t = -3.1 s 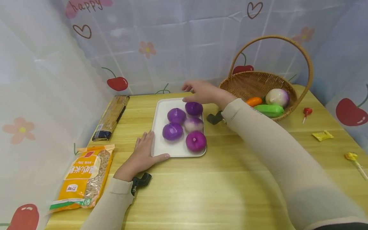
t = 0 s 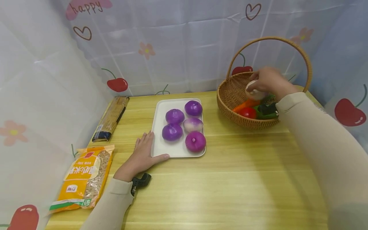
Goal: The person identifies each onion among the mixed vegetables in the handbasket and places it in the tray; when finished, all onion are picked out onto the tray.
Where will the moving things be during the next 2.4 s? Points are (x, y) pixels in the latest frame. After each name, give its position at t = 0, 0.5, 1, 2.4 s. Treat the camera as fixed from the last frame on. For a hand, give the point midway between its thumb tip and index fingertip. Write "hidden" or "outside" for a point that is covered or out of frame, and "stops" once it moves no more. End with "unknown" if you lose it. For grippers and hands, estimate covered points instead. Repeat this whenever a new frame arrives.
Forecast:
white onion with purple top: (256, 89) (233, 87) (203, 87) hidden
right hand: (251, 84) (228, 81) (199, 81) unknown

